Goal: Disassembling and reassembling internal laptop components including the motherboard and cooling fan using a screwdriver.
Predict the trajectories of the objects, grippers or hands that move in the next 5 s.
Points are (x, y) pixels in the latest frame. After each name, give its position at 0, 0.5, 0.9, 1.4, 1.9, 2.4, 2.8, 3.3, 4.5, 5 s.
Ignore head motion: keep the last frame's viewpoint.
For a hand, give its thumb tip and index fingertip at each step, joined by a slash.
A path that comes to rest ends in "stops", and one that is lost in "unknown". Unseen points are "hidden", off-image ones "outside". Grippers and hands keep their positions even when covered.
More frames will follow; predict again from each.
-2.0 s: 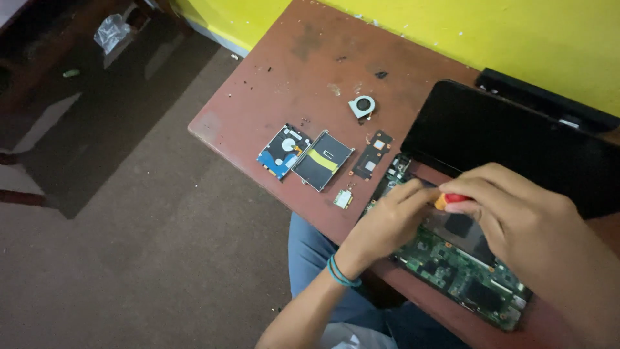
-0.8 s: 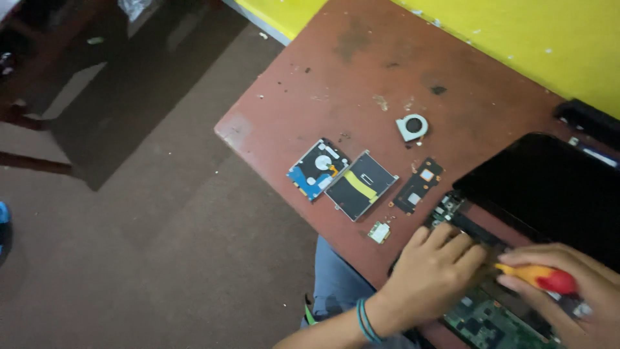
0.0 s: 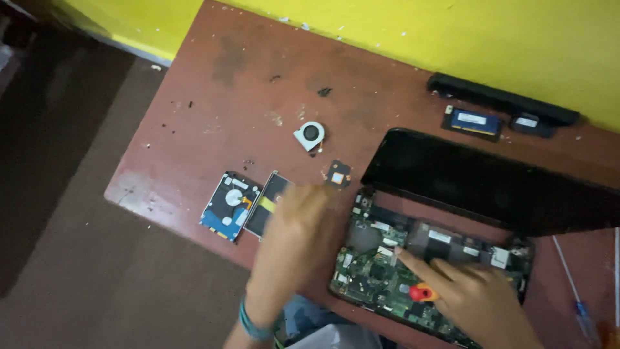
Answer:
orange screwdriver with red cap: (422, 293) (422, 298) (427, 293) (430, 294) (553, 288) (578, 305) stops
silver laptop cooling fan: (310, 135) (311, 136) (313, 153) (345, 231) (355, 240) (377, 253) (370, 261) (416, 229) (363, 238) (362, 235)
left hand: (335, 210)/(355, 188) (292, 137)/(323, 124) (274, 174)/(314, 122) (338, 245)/(349, 214) (360, 258)/(354, 220) (387, 267)/(370, 231) (383, 277)/(358, 241) (385, 282)/(361, 245) (384, 287)/(381, 272) (383, 290)/(383, 276)
right hand: (449, 281)/(401, 251) (448, 278)/(404, 252) (453, 274)/(410, 244) (429, 270)/(408, 250) (529, 285)/(549, 258) (458, 306)/(473, 254) (387, 279)/(379, 262) (423, 260)/(426, 240) (380, 262)/(376, 258) (372, 254)/(371, 247)

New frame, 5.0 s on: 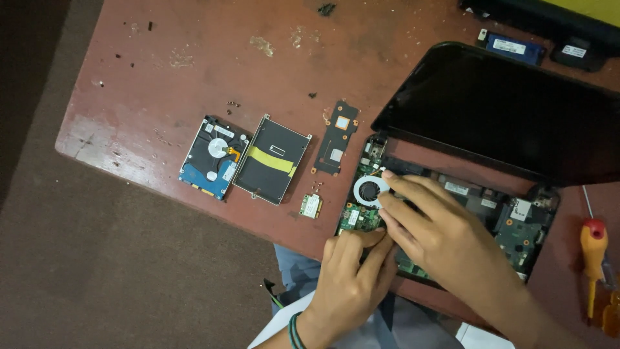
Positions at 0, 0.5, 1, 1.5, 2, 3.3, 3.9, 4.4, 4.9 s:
silver laptop cooling fan: (370, 191) (394, 177) (370, 192) (370, 193) (369, 193) (373, 199) (371, 207) (369, 197) (378, 201)
left hand: (391, 250)/(392, 235) (393, 251)/(393, 230) (392, 249)/(390, 232) (394, 250)/(390, 238) (397, 248)/(393, 240) (365, 226)/(345, 180) (350, 206)/(348, 163) (341, 189)/(364, 182) (361, 185)/(370, 174)
right hand: (383, 212)/(381, 205) (407, 201)/(405, 184) (381, 209)/(387, 206) (387, 207)/(384, 204) (384, 209)/(380, 201) (384, 218)/(389, 208) (395, 219)/(396, 176) (401, 227)/(383, 209) (401, 225)/(402, 165)

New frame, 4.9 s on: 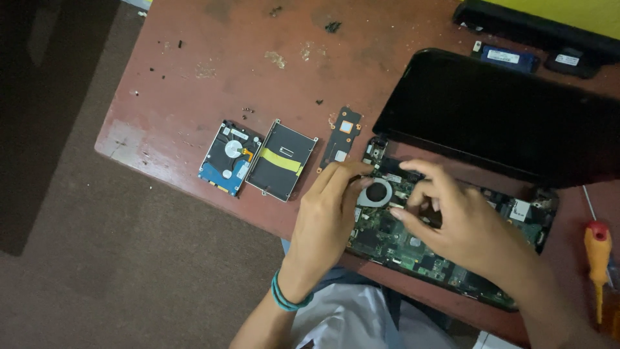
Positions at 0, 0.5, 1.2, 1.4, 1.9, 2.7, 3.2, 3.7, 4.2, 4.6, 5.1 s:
orange screwdriver with red cap: (598, 260) (598, 260) (598, 260) (598, 260) (598, 260) (598, 260) (598, 260) (598, 260) (599, 250) (529, 223) (429, 184)
left hand: (362, 180)/(370, 170) (361, 181)/(375, 175) (358, 200)/(360, 178) (356, 199)/(360, 180) (357, 201)/(365, 183) (359, 214)/(368, 193) (372, 223)/(368, 211) (380, 229)/(387, 214) (374, 230)/(382, 209) (388, 242)/(387, 226) (296, 160)/(295, 143)
right hand: (403, 222)/(403, 166) (393, 221)/(386, 181) (390, 216)/(382, 180) (387, 216)/(381, 179) (392, 213)/(380, 173) (402, 216)/(391, 196) (407, 216)/(385, 194) (436, 240)/(407, 211) (582, 262)/(619, 258) unknown

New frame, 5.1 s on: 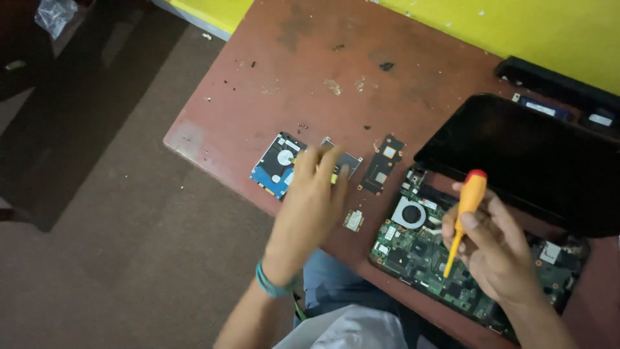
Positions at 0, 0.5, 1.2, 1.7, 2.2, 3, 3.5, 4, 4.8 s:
orange screwdriver with red cap: (467, 208) (482, 207) (481, 205) (499, 204) (543, 243) (535, 258) (526, 218) (470, 201) (463, 212)
tiny black screw: hidden hidden (352, 125) (370, 161) (432, 238) (429, 235) (433, 204) hidden hidden
left hand: (348, 170)/(350, 155) (368, 128)/(363, 134) (351, 127)/(351, 130) (365, 171)/(369, 155) (424, 241)/(422, 225) (419, 240)/(424, 228) (413, 233)/(414, 205) stops
right hand: (467, 216)/(454, 190) (479, 216)/(466, 190) (478, 216)/(467, 189) (494, 220)/(494, 186) (522, 250)/(534, 228) (499, 258)/(524, 245) (491, 214)/(521, 201) (441, 201)/(446, 189) (433, 210)/(431, 200)

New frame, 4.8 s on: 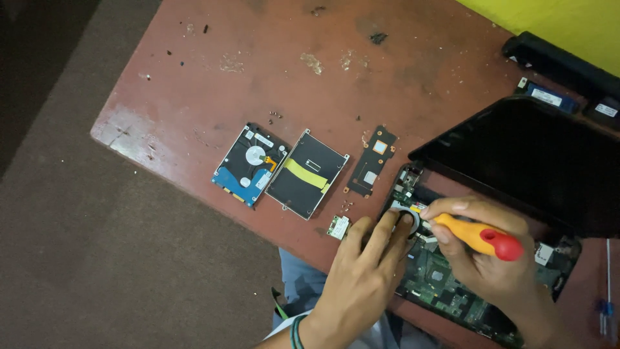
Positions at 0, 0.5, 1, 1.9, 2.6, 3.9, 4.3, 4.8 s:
orange screwdriver with red cap: (472, 235) (462, 218) (463, 219) (458, 221) (459, 226) (440, 200) (458, 218) (478, 225)
left hand: (406, 243)/(408, 215) (407, 244)/(407, 215) (406, 245)/(408, 215) (406, 246)/(406, 217) (402, 248)/(408, 222) (412, 209)/(419, 197) (409, 212)/(428, 192) (447, 219)/(465, 195)
right hand: (434, 226)/(430, 213) (425, 217)/(418, 205) (424, 217)/(418, 208) (420, 219)/(415, 209) (426, 223)/(483, 216) (430, 230)/(440, 172) (444, 237)/(467, 204) (456, 240)/(477, 219)

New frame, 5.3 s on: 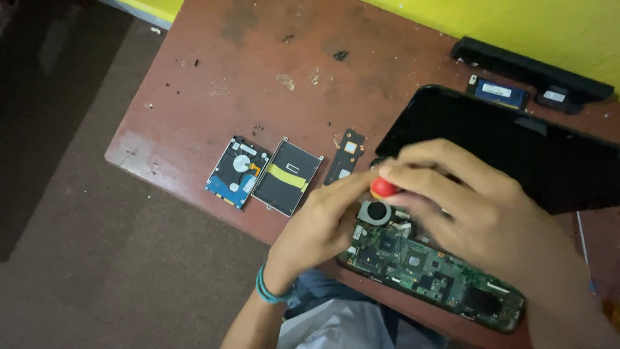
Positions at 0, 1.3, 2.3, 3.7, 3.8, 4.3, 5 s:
orange screwdriver with red cap: (383, 188) (390, 193) (377, 202) (387, 203) (394, 198) (413, 187) (490, 236)
tiny black screw: (329, 123) (329, 123) (329, 123) hidden hidden (362, 213) (384, 226)
left hand: (350, 204)/(388, 162) (386, 205)/(380, 174) (354, 215)/(389, 184) (331, 138)/(324, 148) (341, 159)/(335, 165) (357, 231)/(364, 227) (380, 237)/(378, 230)
right hand: (395, 197)/(383, 178) (368, 215)/(404, 189) (381, 213)/(369, 164) (371, 215)/(362, 186) (367, 215)/(374, 199) (388, 202)/(384, 172) (463, 244)/(462, 224)

